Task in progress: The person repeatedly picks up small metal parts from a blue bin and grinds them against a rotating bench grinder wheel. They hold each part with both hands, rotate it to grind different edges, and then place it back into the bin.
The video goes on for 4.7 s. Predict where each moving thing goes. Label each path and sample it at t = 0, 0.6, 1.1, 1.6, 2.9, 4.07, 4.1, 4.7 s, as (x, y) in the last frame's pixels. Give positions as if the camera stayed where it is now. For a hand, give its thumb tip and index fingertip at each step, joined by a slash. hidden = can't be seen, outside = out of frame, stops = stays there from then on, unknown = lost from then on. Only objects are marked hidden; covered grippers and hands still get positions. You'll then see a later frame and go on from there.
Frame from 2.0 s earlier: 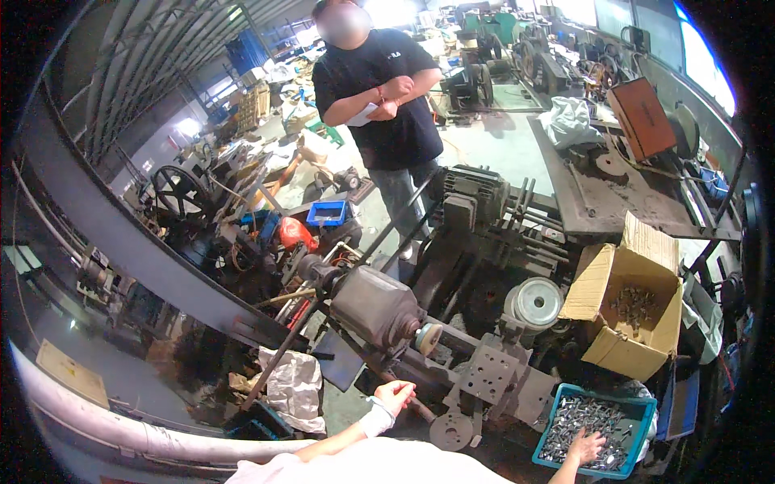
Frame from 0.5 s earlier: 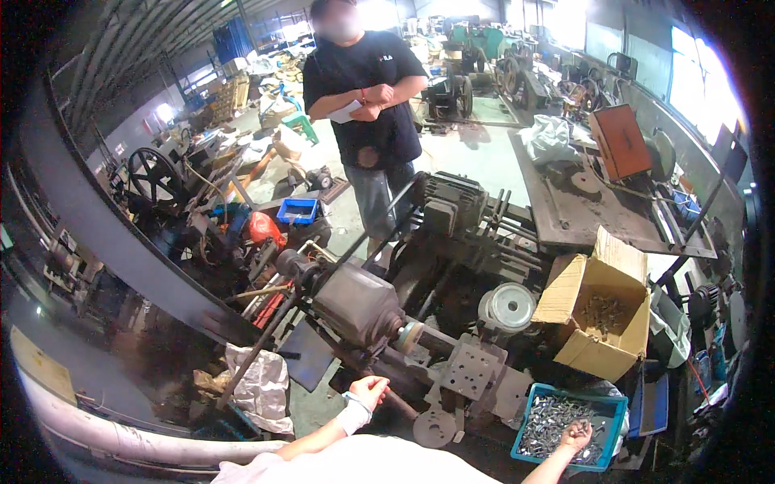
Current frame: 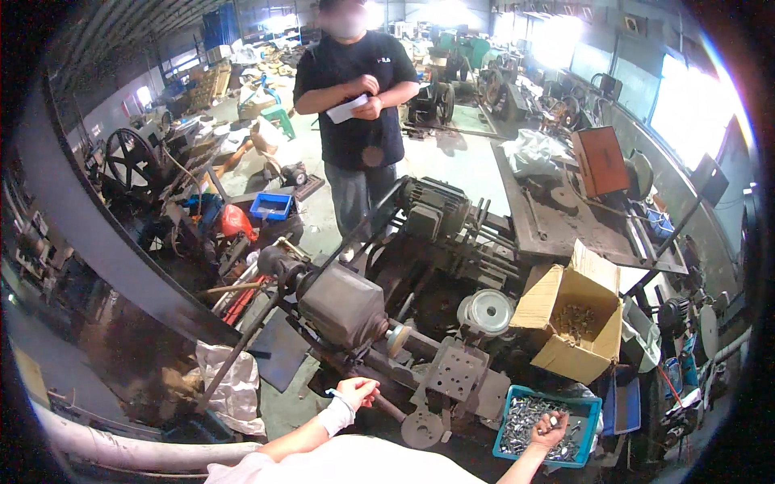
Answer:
handful of small metal parts: (552, 422) (477, 419) (389, 403) (398, 397) (399, 365) (399, 371) (400, 371) (400, 363)
left hand: (373, 383)/(377, 387) (407, 369)/(429, 383) (400, 381)/(404, 391) (404, 398)/(408, 390) (399, 367)/(400, 372) stops
right hand: (569, 415)/(562, 414) (387, 390)/(391, 387) (406, 380)/(415, 372) (409, 382)/(410, 379) (409, 358)/(409, 361) stops

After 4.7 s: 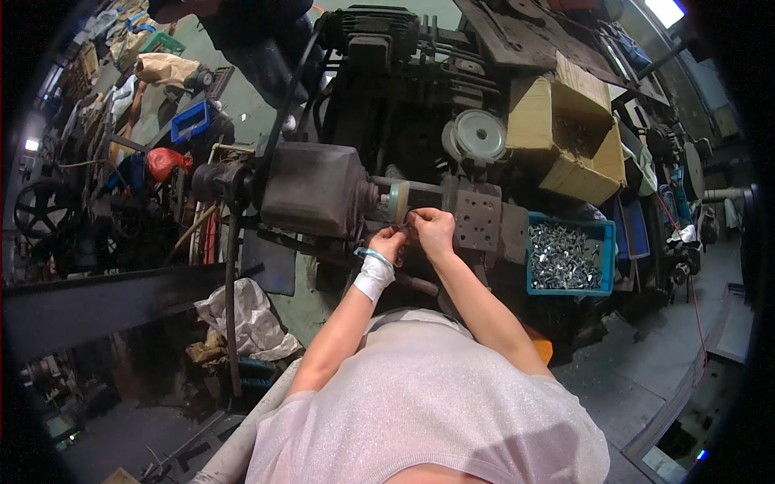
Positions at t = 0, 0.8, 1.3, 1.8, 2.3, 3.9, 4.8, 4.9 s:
handful of small metal parts: (404, 227) (397, 267) (408, 251) (407, 239) (402, 227) (406, 237) stops
left hand: (404, 229)/(404, 238) (394, 240)/(409, 242) (409, 255)/(407, 248) (407, 239)/(409, 243) (403, 224)/(405, 232) (395, 234)/(402, 236) (405, 241)/(404, 239) (405, 238)/(405, 238)
right hand: (412, 215)/(411, 215) (410, 256)/(411, 251) (418, 245)/(419, 237) (413, 227)/(414, 228) (411, 212)/(411, 215) (422, 218)/(418, 218) (412, 230)/(412, 230) (412, 227)/(412, 228)

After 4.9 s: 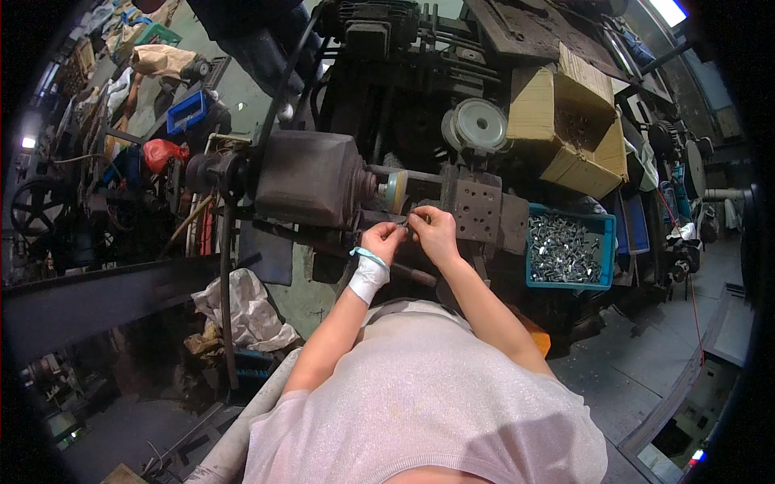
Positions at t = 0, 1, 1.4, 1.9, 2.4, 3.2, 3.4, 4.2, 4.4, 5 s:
handful of small metal parts: (403, 224) (404, 235) (401, 218) (403, 218) (391, 257) (404, 221) (404, 219) (407, 232) (409, 235) (403, 222)
left hand: (404, 228)/(403, 228) (398, 229)/(404, 238) (401, 222)/(403, 227) (400, 222)/(404, 228) (386, 231)/(397, 221) (402, 223)/(404, 231) (401, 219)/(404, 226) (398, 229)/(407, 240) (402, 232)/(408, 239) (403, 221)/(404, 227)
right hand: (411, 217)/(411, 218) (415, 222)/(412, 218) (411, 207)/(410, 207) (413, 208)/(410, 206) (399, 245)/(398, 246) (411, 209)/(410, 213) (411, 204)/(411, 208) (417, 224)/(414, 222) (417, 224)/(414, 222) (411, 210)/(410, 211)

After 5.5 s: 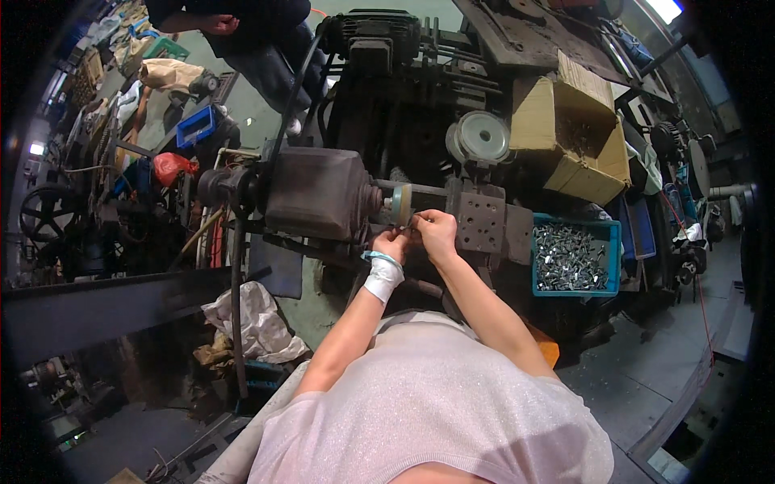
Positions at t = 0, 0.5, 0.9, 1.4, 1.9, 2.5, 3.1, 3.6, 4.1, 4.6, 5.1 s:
handful of small metal parts: (408, 227) (396, 273) (407, 267) (421, 260) (417, 259) (408, 235) (407, 229) (410, 246) (406, 230) (414, 236) (401, 261)
left hand: (406, 229)/(407, 235) (391, 242)/(402, 245) (390, 235)/(411, 246) (414, 254)/(414, 241) (413, 262)/(411, 258) (405, 237)/(407, 243) (405, 229)/(406, 236) (404, 241)/(408, 247) (404, 232)/(406, 238) (405, 235)/(408, 240) (388, 245)/(393, 238)
right hand: (414, 217)/(413, 218) (421, 240)/(422, 243) (400, 273)/(398, 260) (418, 237)/(418, 243) (419, 252)/(419, 250) (414, 226)/(413, 229) (413, 218)/(412, 219) (419, 233)/(414, 232) (414, 219)/(413, 221) (420, 220)/(417, 221) (400, 268)/(399, 259)

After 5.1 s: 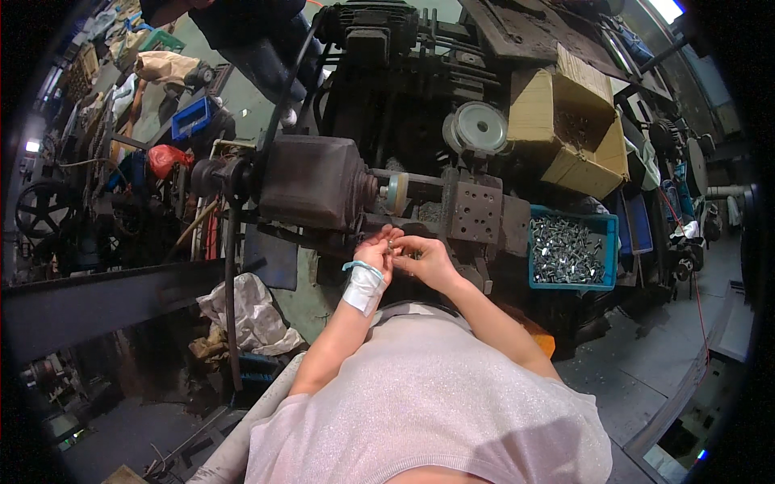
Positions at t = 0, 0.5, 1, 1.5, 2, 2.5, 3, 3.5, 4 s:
handful of small metal parts: (397, 250) (411, 241) (405, 224) (410, 228) (410, 233) (409, 225) (412, 231) (444, 233) (586, 142)
left hand: (384, 235)/(390, 228) (403, 238)/(407, 237) (401, 220)/(404, 225) (398, 224)/(403, 230) (400, 228)/(399, 226) (403, 222)/(404, 226) (406, 229)/(406, 228) (405, 239)/(406, 231) (385, 250)/(389, 248)
right hand: (396, 258)/(396, 249) (415, 227)/(413, 228) (411, 209)/(410, 212) (414, 214)/(413, 215) (414, 220)/(410, 223) (411, 210)/(410, 211) (414, 217)/(412, 218) (454, 216)/(446, 220) (612, 147)/(595, 147)

